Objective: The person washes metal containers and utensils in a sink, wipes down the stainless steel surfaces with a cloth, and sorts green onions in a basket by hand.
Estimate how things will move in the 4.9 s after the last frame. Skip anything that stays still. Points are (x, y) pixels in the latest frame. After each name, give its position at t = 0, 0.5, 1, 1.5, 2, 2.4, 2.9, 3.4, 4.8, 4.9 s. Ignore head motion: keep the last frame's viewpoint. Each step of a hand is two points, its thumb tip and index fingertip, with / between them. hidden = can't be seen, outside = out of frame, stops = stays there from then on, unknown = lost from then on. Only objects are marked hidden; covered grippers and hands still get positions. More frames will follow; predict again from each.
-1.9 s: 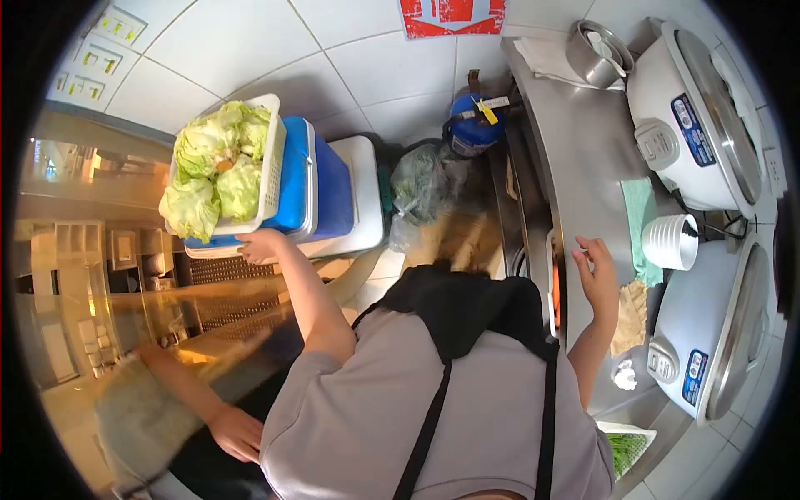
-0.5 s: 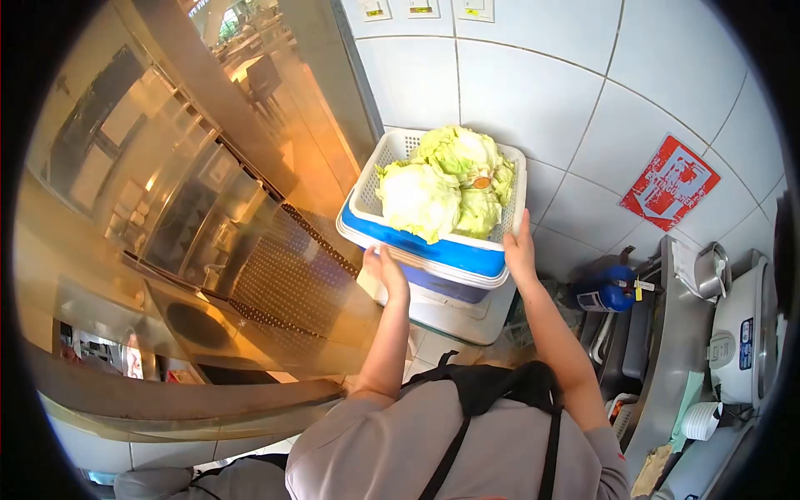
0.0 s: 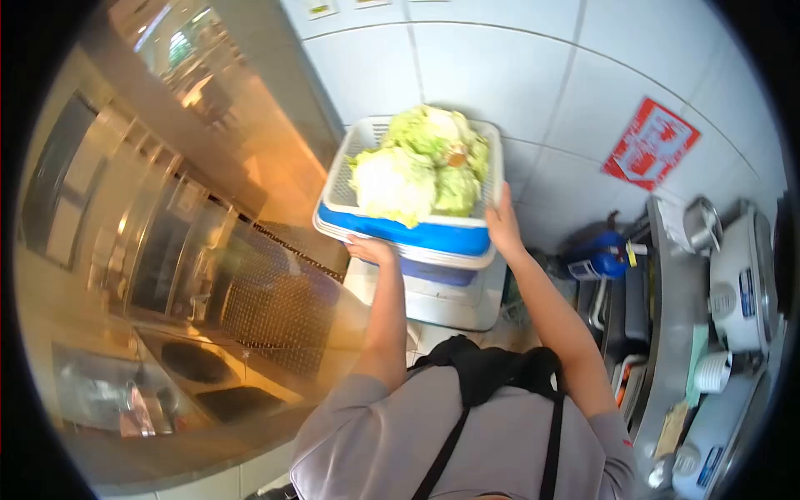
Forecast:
brown cloth: (671, 429) (671, 429) (671, 429) (651, 462) (671, 429) (673, 436) stops
crumpled white tissue: (658, 475) (658, 475) (658, 475) (658, 475) (668, 482) (660, 493) outside hidden outside hidden
blue cooler box: (406, 237) (509, 282) stops
left hand: (348, 235)/(348, 239) (429, 273)/(412, 262) (647, 456)/(657, 453) (643, 473)/(658, 461) (663, 436)/(677, 422) (657, 488)/(666, 483) outside (666, 482)/(660, 488) outside unknown
right hand: (491, 206)/(505, 183) (550, 306)/(556, 291) outside outside (663, 482)/(668, 480) outside outside (659, 496)/(663, 491) unknown

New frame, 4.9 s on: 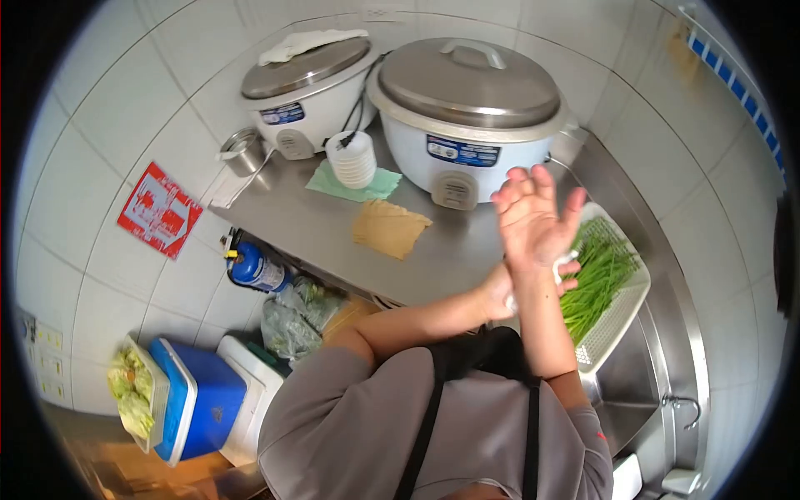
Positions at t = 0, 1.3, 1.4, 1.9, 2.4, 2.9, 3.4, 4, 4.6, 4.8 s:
crumpled white tissue: (538, 282) (438, 248) stops
white towel: (310, 44) (310, 44) (310, 44) (310, 44) (310, 44) (381, 120) (491, 268) (599, 268) (527, 254) (546, 243)
left hand: (535, 245)/(566, 251) (365, 113)/(370, 115) (363, 98)/(372, 101) (363, 87)/(372, 87) (331, 61)/(332, 74) (319, 27)/(303, 21) (559, 263)/(567, 252) (563, 356)/(588, 329) (564, 256)/(572, 211) (480, 249)/(474, 219)
right hand: (586, 191)/(540, 168) (545, 163)/(554, 159) (531, 161)/(547, 159) (523, 157)/(543, 147) (513, 158)/(539, 147) (585, 173)/(591, 162) (517, 196)/(525, 173) (648, 275)/(681, 256) (588, 270)/(591, 248) (645, 253)/(650, 235)

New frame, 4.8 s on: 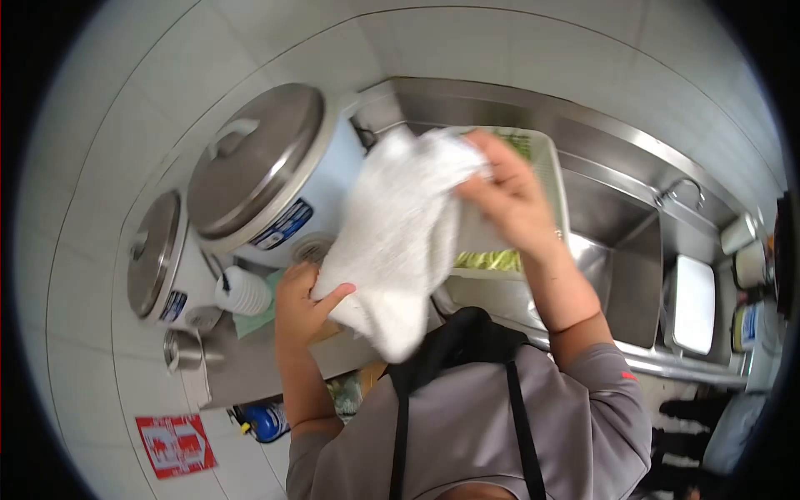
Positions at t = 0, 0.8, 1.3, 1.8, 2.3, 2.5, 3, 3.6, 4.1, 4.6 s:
white towel: (398, 237) (246, 170) (250, 161) stops
white perforated plastic basket: (506, 204) (506, 204) (500, 207) (503, 216) (502, 217) (504, 217) (500, 207) (498, 219) (504, 197) (501, 195)
bunch of green onions: (496, 247) (496, 247) (496, 247) (525, 217) (503, 212) (492, 207) stops
single green onion stalk: hidden hidden hidden hidden hidden hidden hidden (507, 184) (453, 181) (458, 189)
left hand: (350, 299)/(325, 282) (235, 167)/(214, 165) (452, 222)/(451, 214) (510, 233)/(489, 213) (496, 220)/(468, 192) (491, 228)/(484, 226) (533, 228)/(535, 229) (515, 185)/(515, 179) (454, 180)/(452, 174) (456, 196)/(448, 181)
right hand: (456, 184)/(444, 161) (251, 165)/(258, 133) (551, 225)/(569, 207) (569, 269)/(581, 235) (568, 270)/(574, 238) (569, 268)/(575, 237) (564, 254)/(578, 225) (576, 193)/(578, 170) (509, 252)/(498, 242) (492, 196)/(491, 188)

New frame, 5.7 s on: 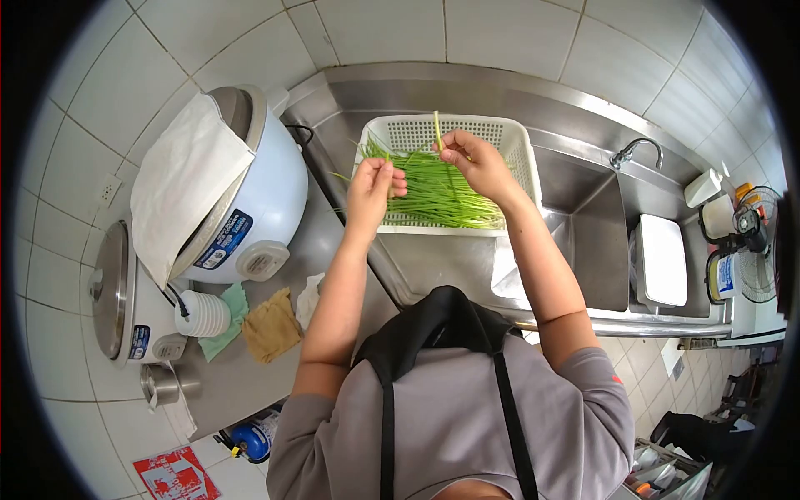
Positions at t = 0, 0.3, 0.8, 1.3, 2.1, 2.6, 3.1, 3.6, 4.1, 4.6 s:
brown cloth: (271, 325) (271, 325) (271, 325) (271, 325) (271, 325) (271, 325) (271, 325) (269, 325) (227, 367) (217, 371)
crumpled white tissue: (309, 300) (309, 300) (309, 300) (309, 300) (309, 300) (309, 300) (309, 300) (309, 300) (305, 302) (300, 324)
single green onion stalk: (419, 152) (422, 139) (399, 159) (357, 122) (294, 220) (313, 238) (288, 274) (280, 371) (272, 348) (264, 321)
left hand: (391, 165)/(394, 166) (423, 142)/(425, 147) (435, 147)/(428, 142) (330, 95)/(358, 100) (203, 206)/(216, 211) (244, 224)/(270, 222) (231, 268)/(252, 260) (270, 319)/(262, 316) (225, 365)/(216, 364) (258, 316)/(257, 309)
right hand: (443, 155)/(441, 151) (453, 132)/(450, 120) (454, 144)/(455, 142) (467, 142)/(457, 140) (442, 193)/(437, 198) (353, 252)/(355, 241) (410, 236)/(412, 237) (443, 272)/(442, 266) (313, 316)/(295, 314) (312, 349)/(297, 346)

